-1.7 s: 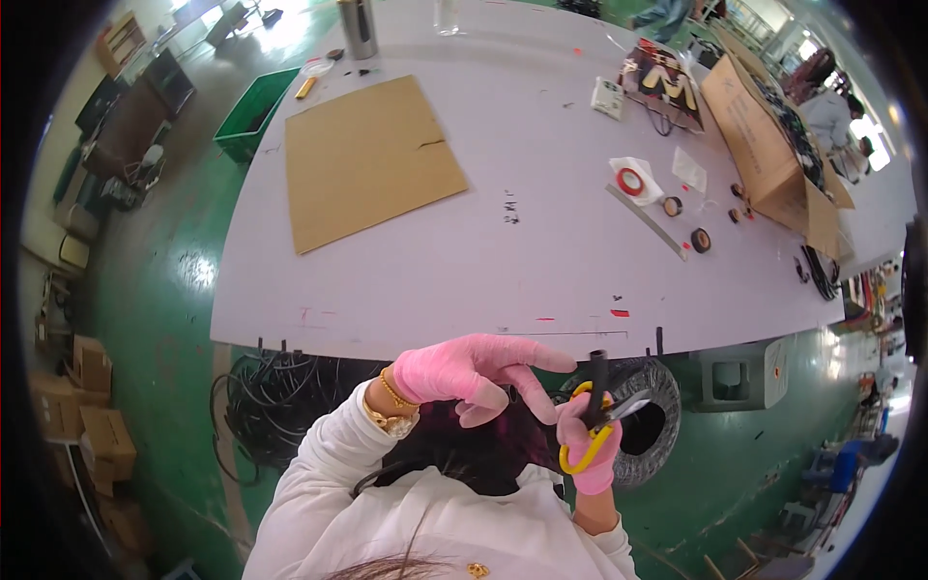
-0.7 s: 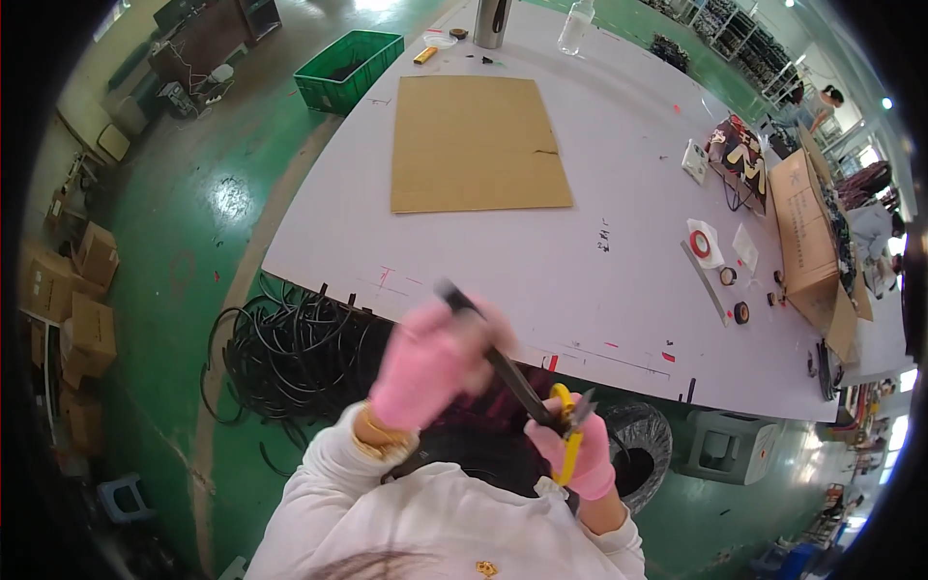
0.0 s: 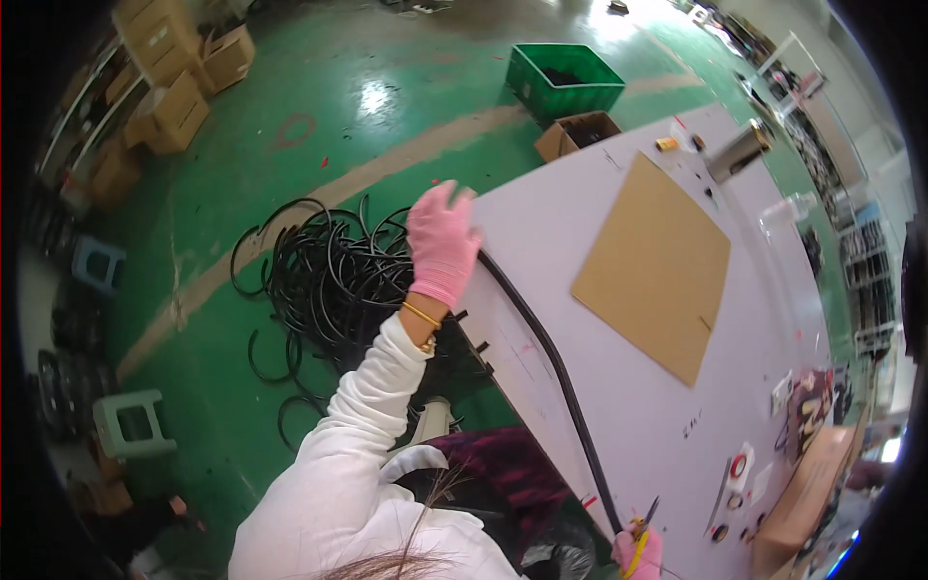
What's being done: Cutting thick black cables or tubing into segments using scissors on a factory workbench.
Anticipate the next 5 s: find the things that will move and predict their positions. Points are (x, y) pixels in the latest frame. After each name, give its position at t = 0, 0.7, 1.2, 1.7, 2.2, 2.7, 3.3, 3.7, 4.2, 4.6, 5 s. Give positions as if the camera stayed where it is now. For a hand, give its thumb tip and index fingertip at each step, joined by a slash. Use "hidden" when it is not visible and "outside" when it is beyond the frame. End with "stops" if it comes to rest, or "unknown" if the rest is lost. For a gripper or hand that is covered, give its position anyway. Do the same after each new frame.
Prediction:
yellow-handled scissors: (642, 536) (633, 509) (637, 510) (639, 543) (645, 565) (639, 568) (639, 567) (633, 562) (629, 558) (622, 555) (624, 549)
long black tubing: (563, 377) (524, 370) (527, 375) (541, 418) (573, 486) (549, 486) (555, 489) (566, 493) (563, 492) (559, 489) (537, 488)
left hand: (474, 214)/(466, 193) (513, 278)/(490, 277) (505, 271)/(484, 277) (485, 252)/(490, 203) (463, 223)/(474, 188) unknown
right hand: (622, 534)/(624, 539) (612, 540)/(613, 535) (624, 534)/(621, 530) (615, 544)/(621, 541) (631, 572)/(634, 574) (631, 566)/(636, 567) (628, 566)/(633, 567) (625, 564)/(637, 561) (625, 560)/(636, 555) (622, 558)/(631, 553) (624, 552)/(629, 555)

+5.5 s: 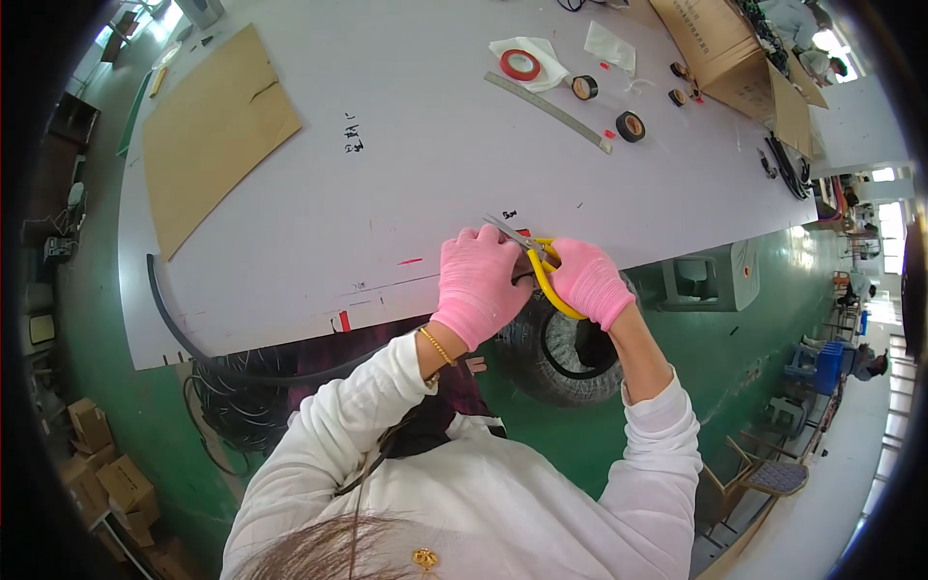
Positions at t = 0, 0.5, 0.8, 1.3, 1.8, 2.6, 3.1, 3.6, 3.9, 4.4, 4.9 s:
yellow-handled scissors: (536, 260) (542, 263) (596, 317) (474, 392) (464, 394) (464, 410) (487, 424) (488, 372) (381, 379) (305, 350) (299, 300)
long black tubing: (326, 374) (321, 374) (523, 293) (499, 330) (484, 331) (518, 343) (511, 352) (417, 366) (311, 376) (190, 335) (212, 327)
left hand: (523, 279)/(514, 261) (523, 267)/(513, 254) (498, 294)/(496, 288) (450, 339)/(453, 334) (438, 342)/(438, 336) (432, 362)/(488, 340) (428, 360)/(482, 345) (199, 378)/(194, 314) (239, 366)/(269, 371) (127, 319)/(128, 318) (167, 308)/(172, 326)
right hand: (544, 264)/(557, 262) (544, 270)/(552, 257) (577, 300)/(591, 296) (447, 396)/(454, 387) (438, 387)/(434, 391) (433, 407)/(444, 409) (447, 429)/(468, 423) (437, 381)/(461, 364) (353, 389)/(360, 367) (293, 360)/(295, 349) (296, 323)/(299, 313)

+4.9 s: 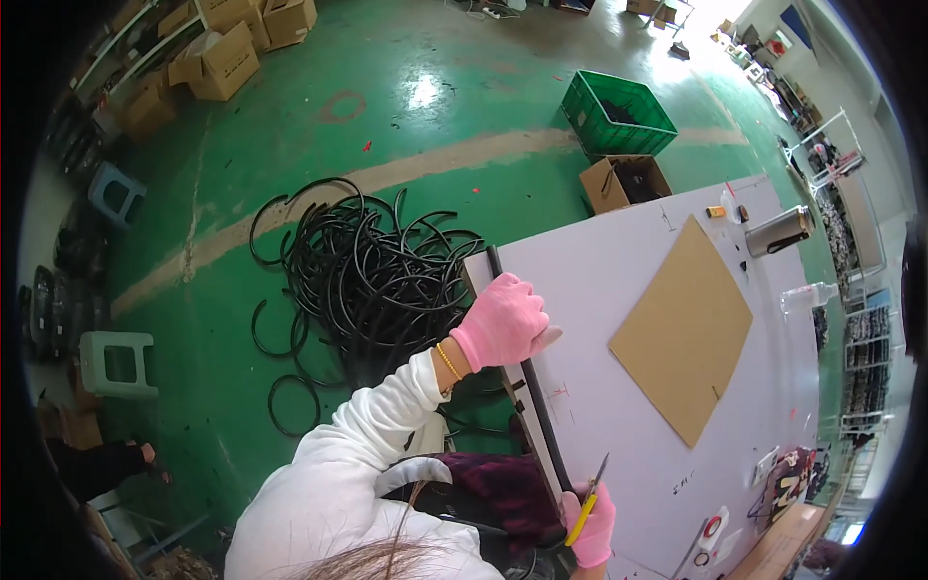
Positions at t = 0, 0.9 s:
left hand: (554, 333)/(527, 331) (553, 328)/(546, 298)

